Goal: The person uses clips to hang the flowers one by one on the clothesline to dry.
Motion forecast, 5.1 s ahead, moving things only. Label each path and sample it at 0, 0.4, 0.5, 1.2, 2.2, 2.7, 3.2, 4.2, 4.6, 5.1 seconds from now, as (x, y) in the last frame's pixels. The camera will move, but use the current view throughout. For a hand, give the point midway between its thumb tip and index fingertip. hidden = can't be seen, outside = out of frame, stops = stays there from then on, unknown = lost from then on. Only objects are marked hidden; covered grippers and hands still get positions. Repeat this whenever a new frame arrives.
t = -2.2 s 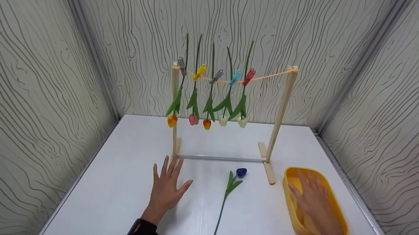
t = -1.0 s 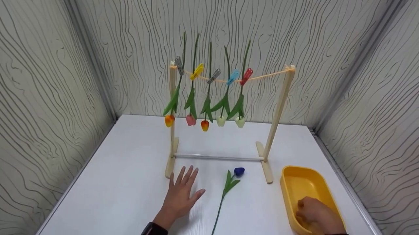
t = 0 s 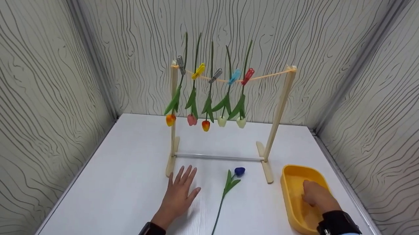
red clip: (293, 189) (284, 174) (279, 170) (236, 163) (226, 162) (224, 164) (236, 169) (249, 171) (250, 171) (253, 169)
blue tulip with green stem: (225, 195) (225, 195) (225, 195) (225, 195) (225, 195) (225, 195) (225, 195) (223, 197) (215, 200) (224, 186)
left hand: (203, 183) (203, 181) (204, 181) (223, 177) (232, 177) (232, 177) (228, 183) (227, 220) (232, 219) (237, 194)
right hand: (309, 199) (290, 178) (283, 173) (240, 166) (228, 168) (227, 169) (240, 166) (252, 169) (253, 169) (258, 166)

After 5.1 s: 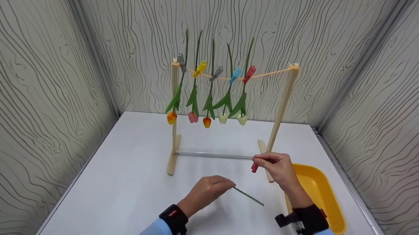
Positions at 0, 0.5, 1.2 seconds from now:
red clip: (255, 167) (263, 143) hidden
blue tulip with green stem: (225, 184) (238, 144) hidden
left hand: (238, 192) (245, 147) unknown
right hand: (259, 164) (269, 139) unknown

